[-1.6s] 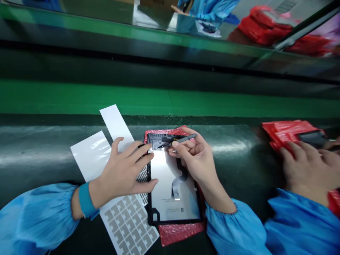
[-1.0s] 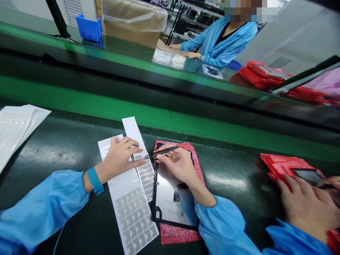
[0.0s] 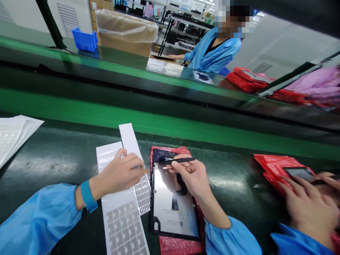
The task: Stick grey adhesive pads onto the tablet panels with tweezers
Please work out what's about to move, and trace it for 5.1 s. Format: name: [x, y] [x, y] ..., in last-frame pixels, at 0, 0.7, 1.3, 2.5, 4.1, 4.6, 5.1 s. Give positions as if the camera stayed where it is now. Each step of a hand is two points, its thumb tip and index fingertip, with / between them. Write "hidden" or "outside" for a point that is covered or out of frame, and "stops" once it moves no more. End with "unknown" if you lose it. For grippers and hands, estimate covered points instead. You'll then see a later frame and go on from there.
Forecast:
black tweezers: [177, 161] [176, 169] [176, 168] [176, 167] hidden hidden [199, 139]
tablet panel on red bubble bag: [174, 197] [174, 197] [174, 197] [174, 197] [185, 163] [167, 134] [148, 106]
left hand: [143, 174]/[149, 170] [151, 183]/[158, 182] [151, 183]/[157, 182] [149, 176]/[155, 172] [148, 174]/[152, 165] [147, 174]/[152, 167] [147, 173]/[153, 168]
right hand: [169, 162]/[170, 159] [169, 170]/[171, 168] [169, 169]/[170, 168] [170, 168]/[172, 165] [207, 154]/[208, 157] unknown

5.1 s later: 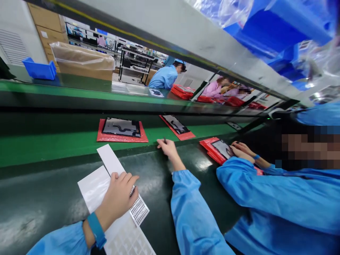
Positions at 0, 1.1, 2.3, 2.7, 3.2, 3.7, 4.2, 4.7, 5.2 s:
black tweezers: [165, 142] [184, 127] [193, 126] [158, 167] [138, 199] [137, 201] [137, 202] [136, 203] [155, 165]
tablet panel on red bubble bag: [176, 125] [173, 124] [168, 190] [162, 189] stops
left hand: [135, 185]/[139, 178] [134, 186]/[141, 175] [172, 194]/[158, 178] [122, 219]/[119, 197] [117, 239]/[116, 215] [127, 225]/[125, 218] [129, 225]/[126, 218] [129, 225]/[126, 214] [145, 208]/[146, 204]
right hand: [159, 138]/[159, 142] [178, 126]/[183, 125] [186, 120]/[171, 126] [148, 180]/[143, 175] [133, 208]/[133, 199] [133, 211]/[133, 204] [132, 211]/[133, 204] [130, 212]/[131, 206] [152, 167]/[154, 155]

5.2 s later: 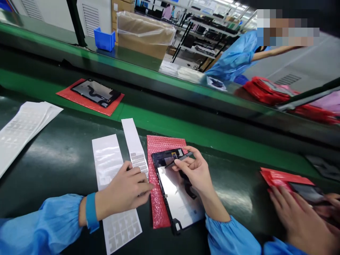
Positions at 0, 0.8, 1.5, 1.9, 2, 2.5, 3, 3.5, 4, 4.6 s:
black tweezers: [179, 159] [175, 160] [174, 160] [175, 159] [175, 159] [179, 156] [153, 147] [151, 148] [176, 161] [175, 165]
left hand: [150, 190]/[153, 188] [157, 188]/[161, 182] [157, 186]/[161, 181] [163, 198]/[162, 171] [164, 200]/[161, 171] [163, 192]/[162, 168] [140, 157]/[137, 153] [141, 159]/[137, 155] [151, 179]/[151, 178] [161, 194]/[165, 190]
right hand: [174, 159]/[182, 149] [171, 161]/[177, 149] [171, 160]/[176, 149] [170, 160]/[177, 149] [169, 161]/[177, 149] [177, 156]/[181, 153] [147, 148]/[150, 147] [146, 150]/[149, 148] [171, 161]/[172, 158] [171, 168]/[174, 165]

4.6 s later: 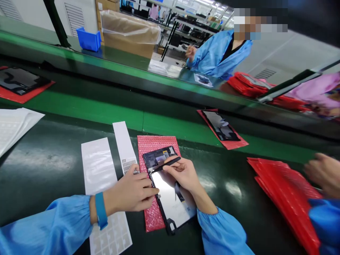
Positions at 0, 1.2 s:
left hand: [154, 196]/[158, 192] [157, 203]/[154, 180]

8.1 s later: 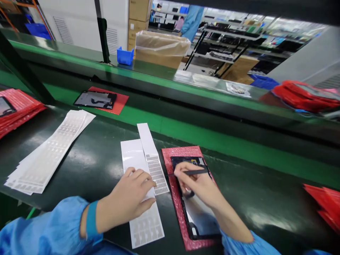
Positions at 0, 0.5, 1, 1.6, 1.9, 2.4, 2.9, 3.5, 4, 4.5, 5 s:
black tweezers: [192, 172] [167, 187] [166, 187] [182, 177] [197, 166] [197, 167] [195, 167] [195, 166] [196, 165] [198, 165] [184, 161]
left hand: [158, 198]/[158, 187] [153, 192]/[150, 185] [152, 193]/[149, 188] [151, 195]/[149, 185] [169, 192]/[170, 192] [175, 185]/[179, 183] [175, 186]/[179, 182] [175, 185]/[178, 182] [181, 194]/[183, 176] [188, 198]/[182, 176] [155, 162]/[153, 152]
right hand: [174, 169]/[175, 173] [159, 190]/[158, 185] [157, 189]/[157, 186] [177, 177]/[181, 174] [193, 165]/[202, 157] [192, 166]/[200, 160] [190, 165]/[198, 159] [190, 166]/[198, 159] [190, 166]/[198, 159] [194, 164]/[202, 158] [175, 164]/[178, 160]

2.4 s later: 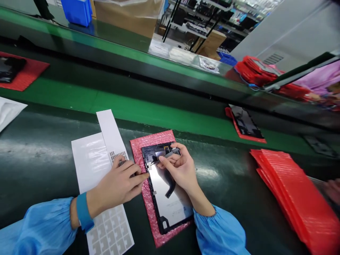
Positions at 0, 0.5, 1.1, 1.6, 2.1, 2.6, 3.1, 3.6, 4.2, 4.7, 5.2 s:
black tweezers: [166, 156] [165, 156] [165, 155] [166, 154] [168, 153] [150, 156] [130, 147] [132, 145] [166, 160] stops
left hand: [144, 182]/[148, 177] [144, 182]/[148, 177] [144, 181]/[148, 176] [150, 191]/[152, 169] [157, 194]/[151, 168] [120, 159]/[117, 147] [119, 158]/[117, 154] [118, 158]/[119, 150] [151, 185]/[152, 181] [151, 184]/[151, 180] [150, 182]/[150, 175]
right hand: [160, 157]/[170, 147] [159, 156]/[169, 146] [159, 156]/[168, 146] [159, 156]/[168, 146] [163, 154]/[172, 143] [140, 161]/[144, 154] [123, 151]/[128, 145] [125, 149]/[130, 143] [159, 165]/[162, 160] stops

